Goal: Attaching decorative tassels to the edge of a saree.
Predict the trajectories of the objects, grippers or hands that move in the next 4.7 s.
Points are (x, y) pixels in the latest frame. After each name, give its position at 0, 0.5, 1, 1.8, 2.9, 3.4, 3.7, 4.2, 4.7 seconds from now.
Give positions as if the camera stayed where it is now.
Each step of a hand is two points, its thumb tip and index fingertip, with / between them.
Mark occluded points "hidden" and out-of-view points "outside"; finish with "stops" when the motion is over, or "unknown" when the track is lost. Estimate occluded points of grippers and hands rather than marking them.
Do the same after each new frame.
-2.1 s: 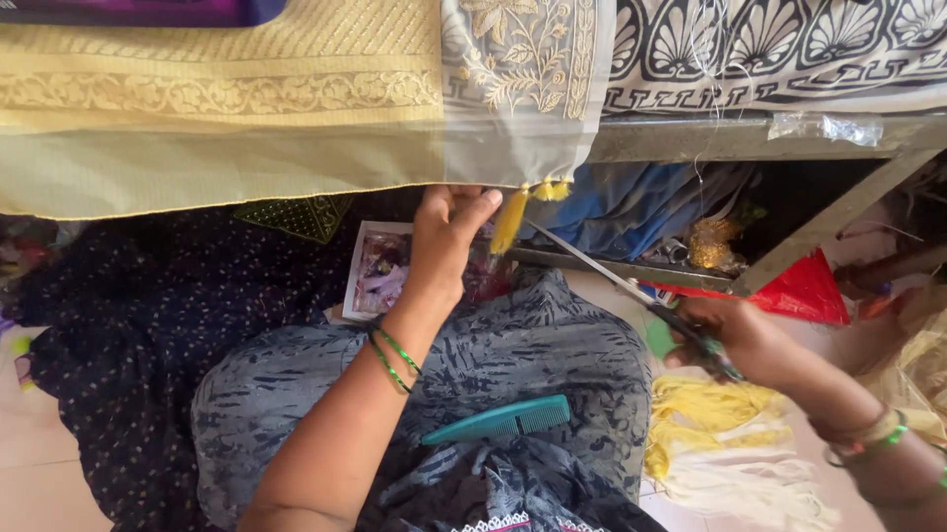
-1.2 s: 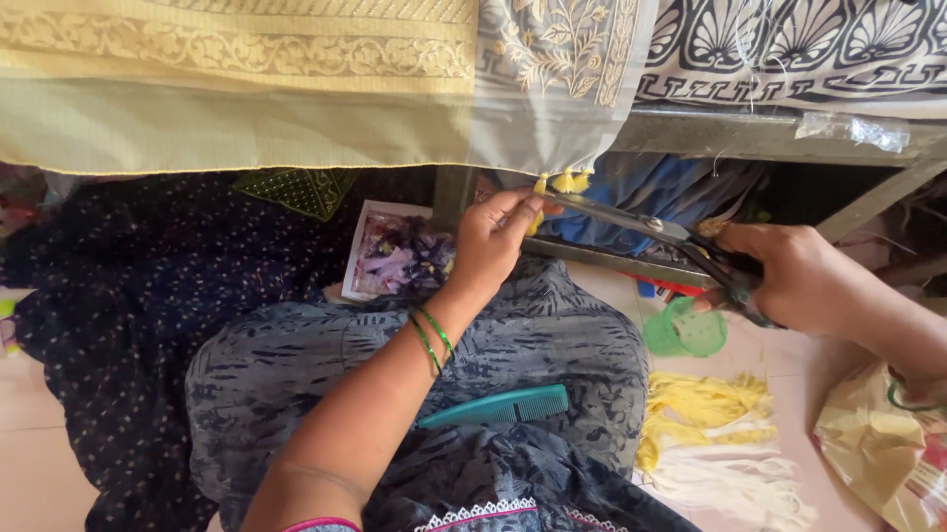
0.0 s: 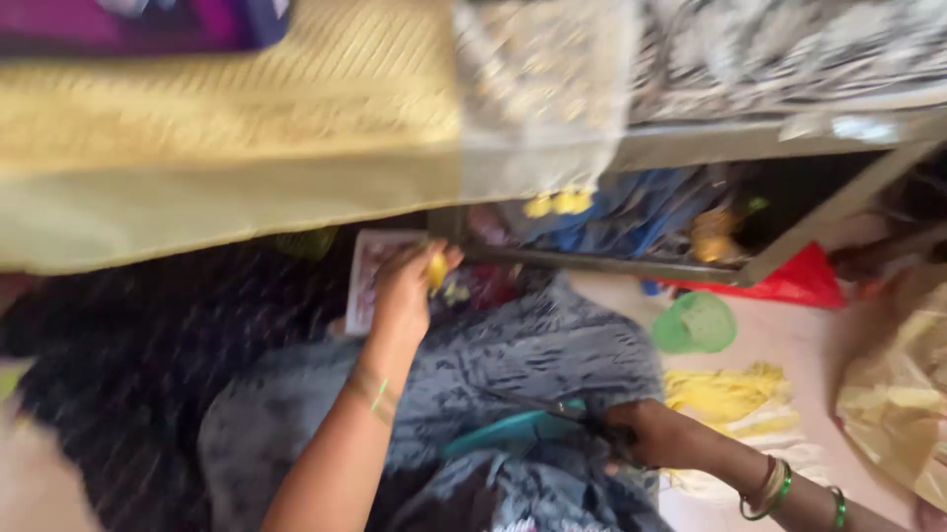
black-handled scissors: (570, 414) hidden hidden (536, 451) stops
yellow thread bundle with needle: (436, 270) (438, 230) (423, 233) (385, 289) (466, 324) (663, 339) (635, 359) (598, 385) (601, 386)
left hand: (430, 245)/(439, 245) (427, 211)/(442, 202) (409, 214)/(423, 201) (376, 264)/(389, 260) (473, 343)/(466, 295) (458, 344)/(447, 333) (490, 251)/(510, 232) (515, 241)/(527, 237) (516, 228)/(523, 223)
right hand: (613, 459)/(614, 434) (396, 437)/(380, 419) (434, 435)/(412, 437) (519, 408)/(509, 405) (486, 323)/(486, 315) (690, 301)/(687, 302) (622, 365)/(622, 358) (588, 380)/(592, 372) (589, 365)/(593, 355)

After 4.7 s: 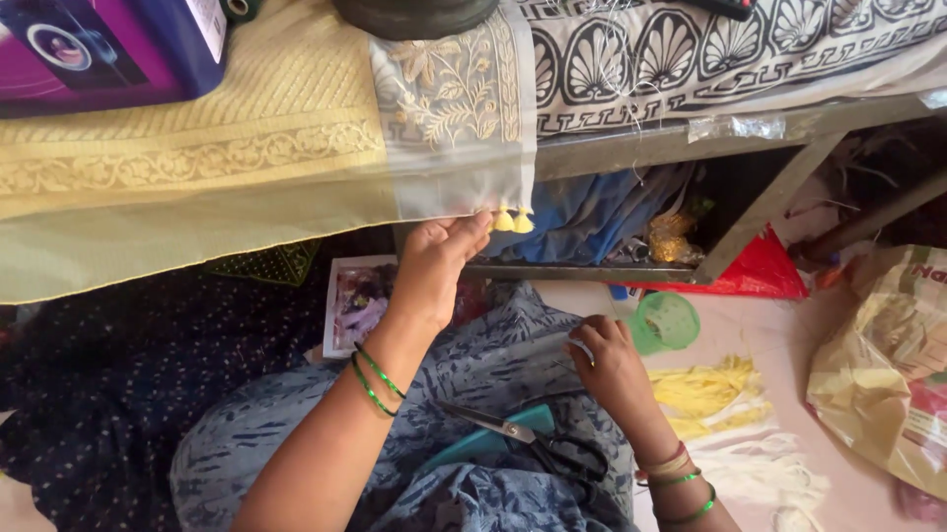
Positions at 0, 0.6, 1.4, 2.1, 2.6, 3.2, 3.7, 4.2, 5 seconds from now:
yellow thread bundle with needle: (583, 370) (582, 371) (588, 364) (599, 363) (605, 356) stops
left hand: (482, 219)/(491, 214) (438, 299)/(438, 283) (433, 356)/(434, 349) (430, 365)/(427, 365) (446, 368)/(456, 360) (455, 204)/(481, 209) (489, 225)/(498, 225) (480, 301)/(484, 304) (444, 330)/(450, 334)
right hand: (570, 350)/(573, 340) (586, 370)/(589, 358) (575, 402)/(579, 392) (548, 393)/(551, 380) (639, 402)/(638, 391) (549, 387)/(549, 381) (675, 408)/(672, 406) (757, 426)/(760, 430) (647, 470)/(647, 455)

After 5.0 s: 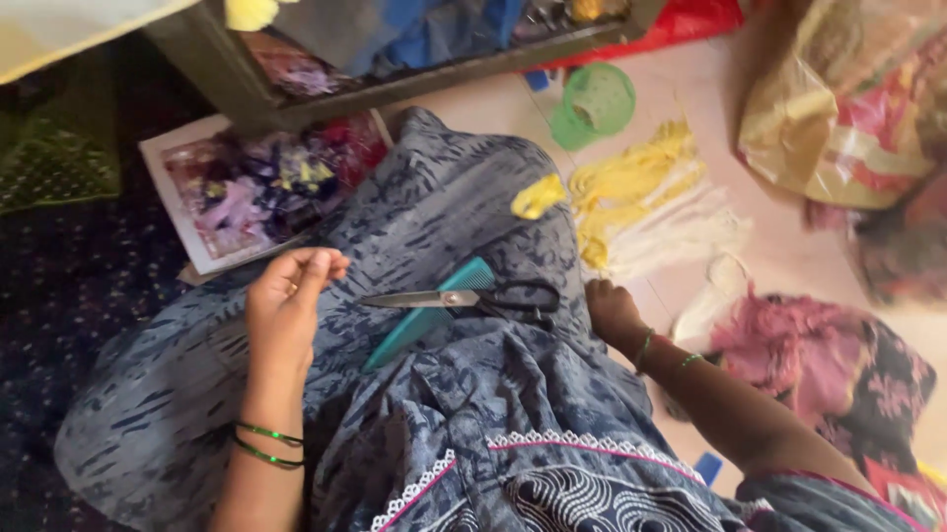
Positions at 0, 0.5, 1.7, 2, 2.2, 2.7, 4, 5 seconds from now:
yellow thread bundle with needle: (539, 197) (539, 197) (539, 197) (521, 249) (229, 265) hidden outside outside
white thread bundle with needle: hidden (663, 248) (760, 274) (779, 279) (652, 230) (565, 241) (357, 358) (392, 112)
left hand: (321, 254)/(333, 254) (330, 265)/(338, 264) (459, 253)/(457, 240) (454, 264)/(449, 261) (188, 367)/(178, 361) (215, 456)/(188, 441) (348, 317)/(356, 300) (392, 288)/(395, 283)
right hand: (596, 305)/(595, 291) (766, 212)/(758, 216) unknown

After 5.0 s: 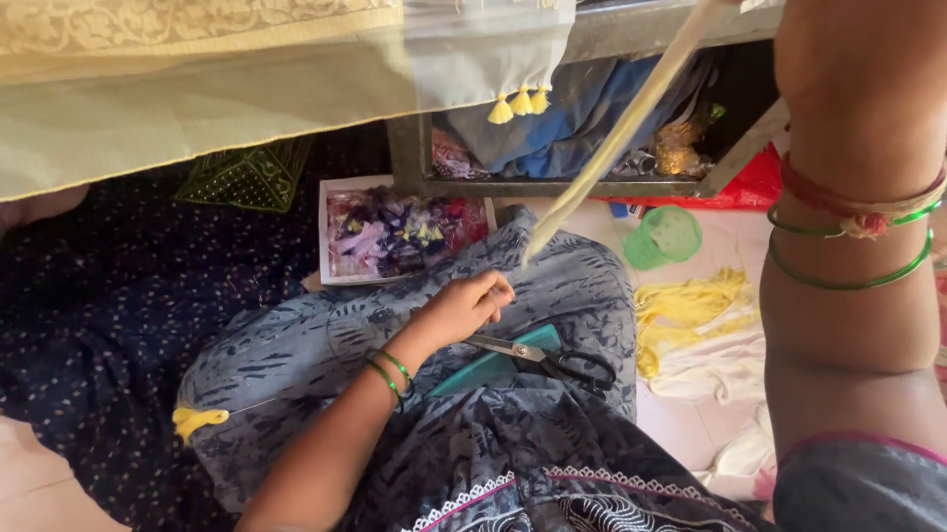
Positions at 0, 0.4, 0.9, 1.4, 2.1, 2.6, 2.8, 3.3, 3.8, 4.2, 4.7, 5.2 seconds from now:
black-handled scissors: (534, 355) (534, 355) (534, 355) (534, 355) (521, 353) (565, 370) stops
teal comb: (497, 362) (497, 362) (497, 362) (497, 362) (497, 362) (500, 371) (551, 313) (749, 259) (747, 258) (746, 245) (720, 257) (669, 253)
white thread bundle with needle: (621, 133) (616, 149) (609, 166) (603, 195) (482, 222) (475, 227) (477, 228) (502, 259) (609, 280) (585, 285) (579, 296) (583, 292)
left hand: (505, 295)/(506, 294) (585, 154)/(590, 113) (664, 89)/(657, 75) (646, 135)/(639, 106) (504, 154)/(512, 157) (485, 176)/(488, 174) (488, 183)/(495, 182) (616, 266)/(621, 263) (538, 262)/(542, 254) (519, 282)/(522, 284) (510, 291)/(516, 298) (511, 295)/(515, 302)
right hand: outside/(755, 7) outside/(706, 3) (708, 8)/(706, 14) (662, 79)/(662, 64) (540, 363)/(527, 356) (550, 370)/(547, 362) (603, 328)/(596, 319) (616, 330)/(601, 319) (688, 309)/(677, 302) (717, 292)/(717, 278) (686, 304)/(696, 298) (673, 305)/(681, 295)

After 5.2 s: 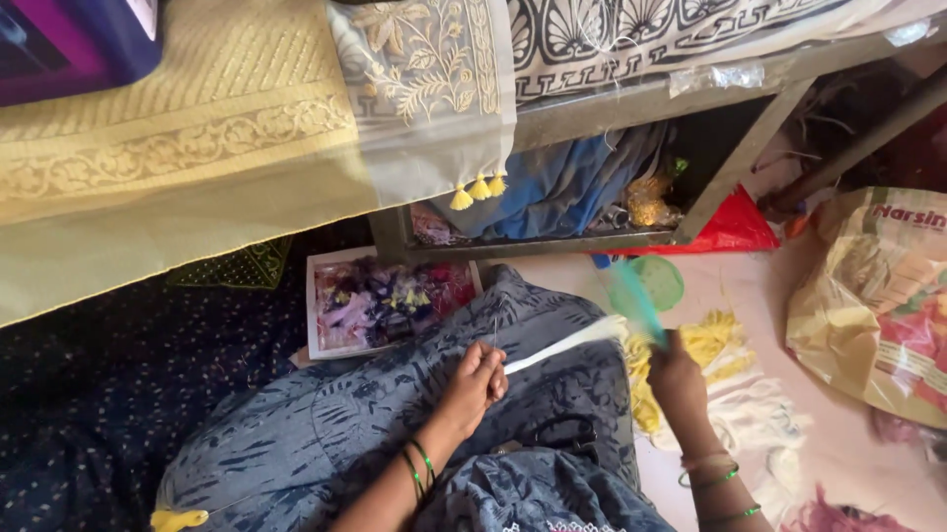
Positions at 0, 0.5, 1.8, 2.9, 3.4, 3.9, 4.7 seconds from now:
teal comb: (638, 303) (629, 314) (624, 301) (613, 305) (686, 277) (608, 294) (632, 270)
white thread bundle with needle: (565, 344) (558, 344) (547, 332) (537, 343) (531, 346) (527, 354) (540, 355)
left hand: (495, 353)/(499, 359) (491, 355)/(494, 360) (477, 349)/(481, 355) (456, 353)/(461, 359) (437, 366)/(440, 374) (440, 375)/(444, 381) (460, 384)/(465, 392)
right hand: (657, 348)/(663, 338) (658, 354)/(663, 344) (648, 347)/(655, 333) (645, 348)/(650, 332) (680, 331)/(685, 313) (631, 350)/(633, 322) (635, 322)/(643, 312)

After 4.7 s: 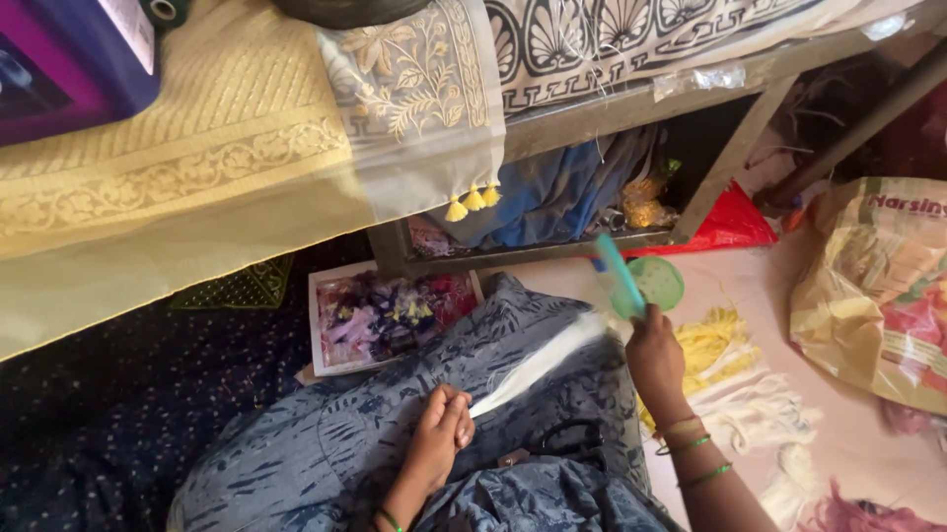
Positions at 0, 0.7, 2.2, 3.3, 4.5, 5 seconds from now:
teal comb: (621, 278) (602, 272) (589, 284) (581, 281) (652, 319) (626, 320)
white thread bundle with needle: (539, 365) (537, 363) (527, 351) (517, 354) (516, 366) (513, 364)
left hand: (460, 399)/(465, 406) (460, 397)/(465, 404) (438, 379)/(442, 385) (421, 383)/(426, 389) (420, 402)/(425, 407) (417, 398)/(423, 403)
right hand: (633, 326)/(640, 315) (620, 325)/(624, 318) (632, 322)/(637, 310) (619, 327)/(618, 315) (680, 365)/(682, 358) (659, 368)/(656, 359)

